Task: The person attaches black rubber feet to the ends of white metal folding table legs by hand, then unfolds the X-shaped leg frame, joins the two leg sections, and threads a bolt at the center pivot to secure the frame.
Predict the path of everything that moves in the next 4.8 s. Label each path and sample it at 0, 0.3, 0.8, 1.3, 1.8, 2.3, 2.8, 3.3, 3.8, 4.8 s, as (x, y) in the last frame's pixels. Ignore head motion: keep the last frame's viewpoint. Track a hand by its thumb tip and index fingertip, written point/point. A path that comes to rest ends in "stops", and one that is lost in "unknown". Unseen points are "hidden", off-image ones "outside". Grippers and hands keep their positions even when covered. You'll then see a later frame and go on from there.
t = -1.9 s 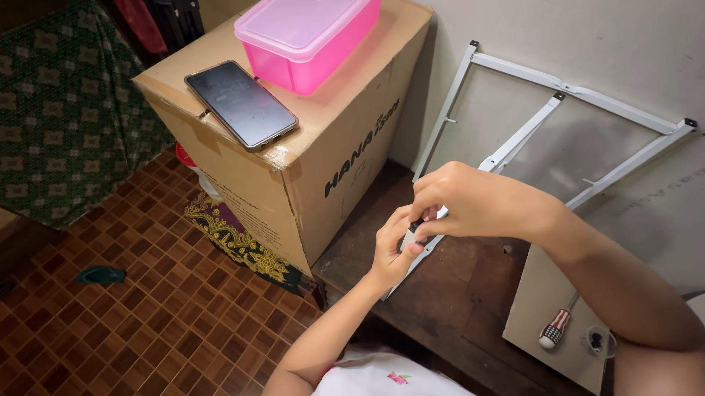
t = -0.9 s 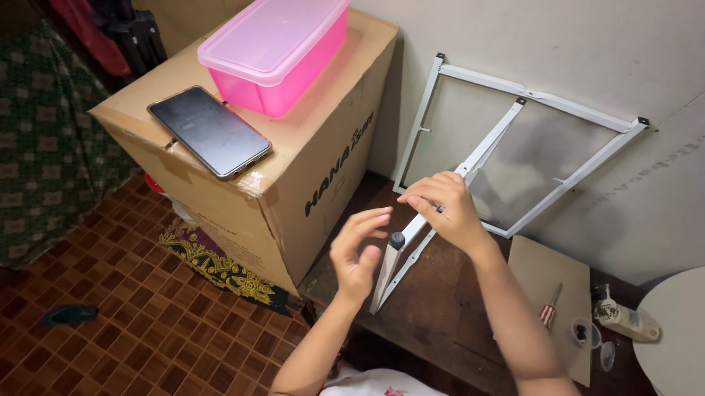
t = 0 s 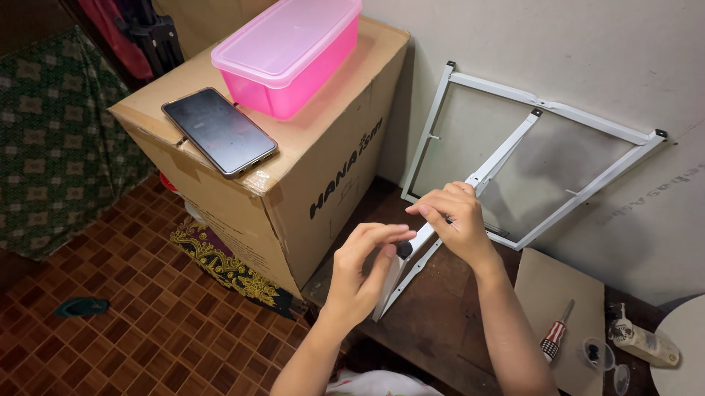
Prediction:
left hand: (393, 247)/(404, 227) (400, 253)/(390, 225) (403, 261)/(409, 231) (411, 259)/(413, 247) (412, 265)/(408, 240) (419, 269)/(412, 251) (415, 270)/(411, 251) (412, 271)/(408, 259) (406, 267)/(404, 246) (417, 274)/(406, 255)
right hand: (420, 205)/(415, 212) (422, 207)/(417, 214) (422, 210)/(418, 215) (439, 215)/(433, 209) (415, 260)/(392, 249) (392, 253)/(421, 249) (403, 273)/(406, 261) (407, 279)/(401, 276) (396, 255)/(388, 238) (415, 202)/(412, 207)

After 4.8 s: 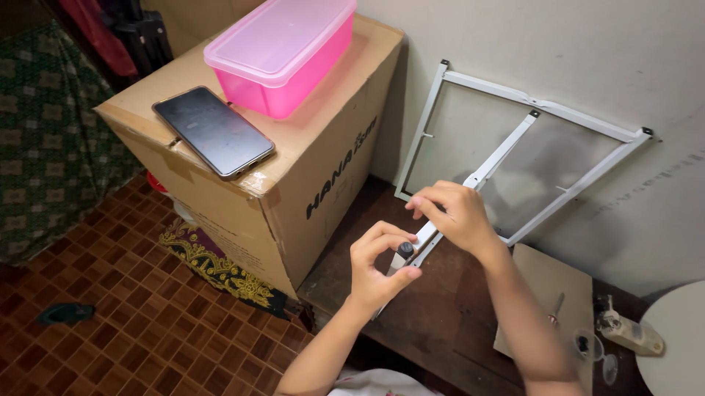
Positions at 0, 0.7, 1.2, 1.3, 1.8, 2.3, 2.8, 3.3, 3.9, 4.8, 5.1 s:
white metal leg frame: (474, 180) (473, 184) (473, 187) (473, 185) (474, 183) (476, 187) (476, 187) (477, 191) (482, 193) (481, 200) (490, 186)
black rubber foot: (405, 250) (411, 256) (412, 262) (410, 260) (411, 259) hidden hidden hidden (413, 272) (417, 281) (404, 276)
left hand: (421, 270)/(409, 251) (404, 252)/(398, 246) (431, 276)/(431, 255) (423, 274)/(431, 252) (404, 262)/(394, 247) (399, 271)/(430, 264) (416, 265)/(405, 266) (416, 277)/(422, 271) (413, 279)/(418, 268) (415, 280)/(428, 277) (430, 274)/(433, 254)
right hand: (414, 197)/(411, 202) (417, 201)/(411, 207) (418, 205)/(412, 210) (419, 206)/(413, 210) (419, 202)/(412, 208) (419, 205)/(412, 211) (417, 207)/(412, 213) (417, 212)/(411, 217) (422, 215)/(417, 220) (421, 222)/(418, 226) (474, 200)/(444, 199)

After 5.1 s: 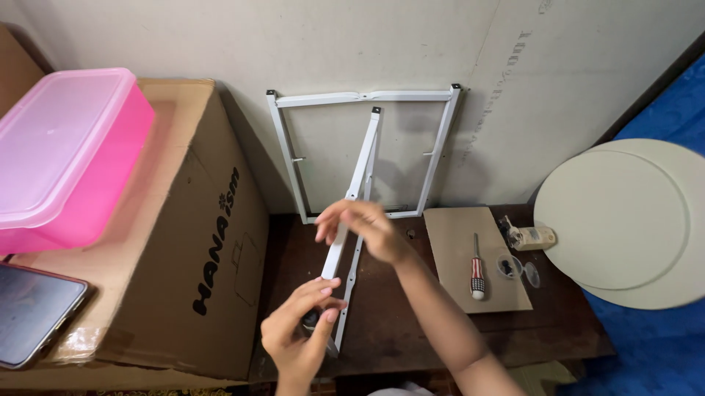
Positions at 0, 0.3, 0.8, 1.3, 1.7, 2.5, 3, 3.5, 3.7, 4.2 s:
white metal leg frame: (352, 196) (349, 201) (349, 198) (377, 209) (389, 226) (332, 213) (325, 194) (340, 182) (333, 182) (327, 180)
black rubber foot: (311, 319) (310, 319) (301, 319) (231, 279) (223, 185) (233, 136) (257, 126) (288, 114) (288, 116) hidden
left hand: (336, 303)/(329, 284) (333, 308)/(326, 283) (309, 318)/(321, 307) (224, 283)/(244, 249) (220, 186)/(228, 177) (222, 130)/(238, 134) (282, 141)/(267, 123) (436, 265)/(432, 250) (422, 265)/(418, 256) (406, 257)/(402, 250)
right hand: (347, 213)/(325, 222) (415, 153)/(408, 145) (403, 126)/(405, 117) (475, 157)/(456, 161) (541, 264)/(525, 247) (454, 309)/(454, 288) (418, 285)/(425, 282) (452, 265)/(443, 259) (505, 276)/(507, 273) (510, 279)/(518, 275)

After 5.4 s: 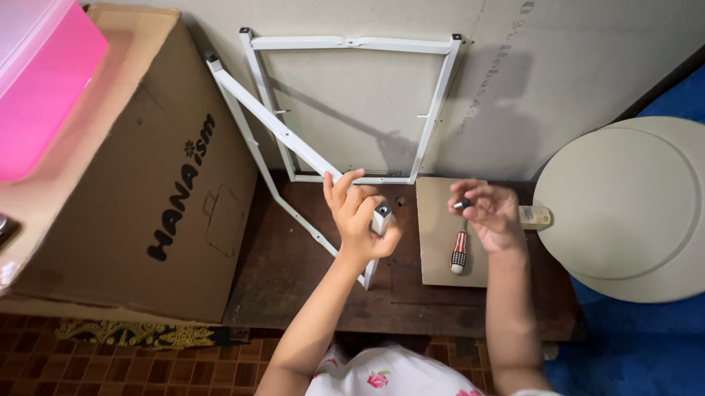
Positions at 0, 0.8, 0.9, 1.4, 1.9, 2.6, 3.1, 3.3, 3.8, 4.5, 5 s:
black rubber foot: (210, 56) (200, 60) (199, 58) (195, 53) (195, 50) (200, 49) (196, 48) (196, 48) (196, 49) (198, 51) (203, 52)
black rubber foot: (462, 204) (382, 210) (382, 209) (382, 204) (382, 201) (385, 204) (384, 206) (381, 203) (383, 205) stops
left hand: (387, 218)/(383, 205) (390, 218)/(385, 196) (390, 218)/(385, 196) (388, 216)/(384, 192) (386, 214)/(384, 194) (390, 216)/(381, 198) (389, 219)/(386, 200) (390, 217)/(387, 198) (388, 218)/(386, 189) (392, 219)/(387, 197) (392, 218)/(384, 201)
right hand: (466, 213)/(467, 196) (395, 218)/(375, 205) (392, 218)/(372, 204) (391, 213)/(375, 201) (397, 208)/(375, 203) (371, 204)/(418, 182) (392, 215)/(381, 211) (387, 216)/(385, 203) (371, 203)/(378, 191) (384, 204)/(384, 197) (375, 196)/(403, 187)

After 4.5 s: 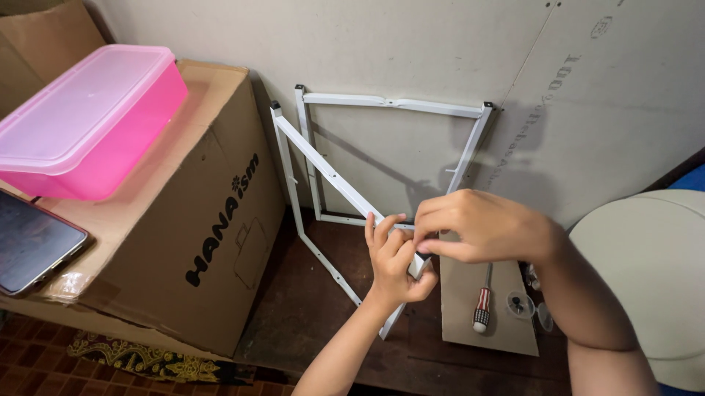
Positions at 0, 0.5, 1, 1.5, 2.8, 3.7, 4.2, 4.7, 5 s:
left hand: (425, 264)/(422, 242) (424, 263)/(419, 246) (439, 266)/(425, 240) (411, 240)/(419, 226) (430, 240)/(430, 231) (430, 241)/(417, 232) (428, 244)/(416, 235) (418, 246)/(420, 238) (428, 243)/(424, 231)
right hand: (423, 248)/(422, 241) (413, 240)/(440, 234) (436, 237)/(430, 228) (409, 285)/(399, 269) (404, 274)/(400, 268) (400, 276)/(395, 265) (400, 276)/(397, 274) stops

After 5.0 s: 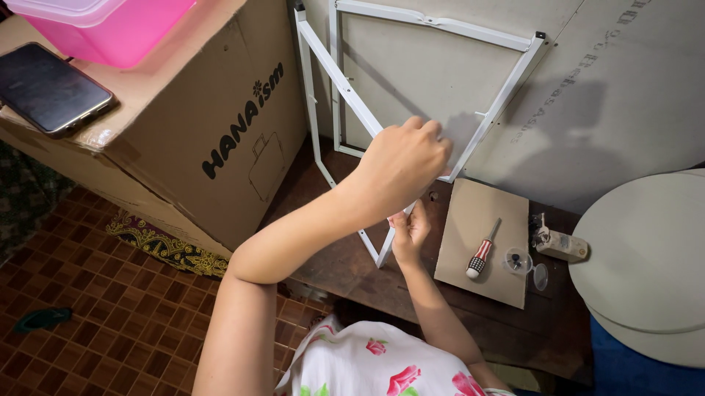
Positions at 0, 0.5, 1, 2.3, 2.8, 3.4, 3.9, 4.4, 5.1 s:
white metal leg frame: (347, 90) (346, 87) (352, 86) (349, 90) (357, 92) (361, 93) (350, 98) (347, 98) (310, 95)
black rubber foot: (300, 7) (299, 2) outside outside (311, 1) outside (307, 3) outside outside
black rubber foot: hidden hidden (432, 169) (431, 168) (432, 172) hidden hidden hidden (339, 204)
left hand: (432, 173)/(430, 160) (433, 182)/(420, 166) (440, 184)/(430, 164) (434, 177)/(428, 165) (442, 181)/(433, 171) (434, 179)/(433, 184) (429, 175)/(434, 188) (418, 178)/(426, 195) (351, 266)/(339, 245)
right hand: (399, 208)/(395, 206) (399, 211)/(400, 194) (405, 209)/(403, 197) (405, 213)/(397, 216) (408, 214)/(399, 213) (404, 216)/(396, 203) (400, 221)/(392, 213) (410, 226)/(394, 218) (327, 222)/(320, 215)

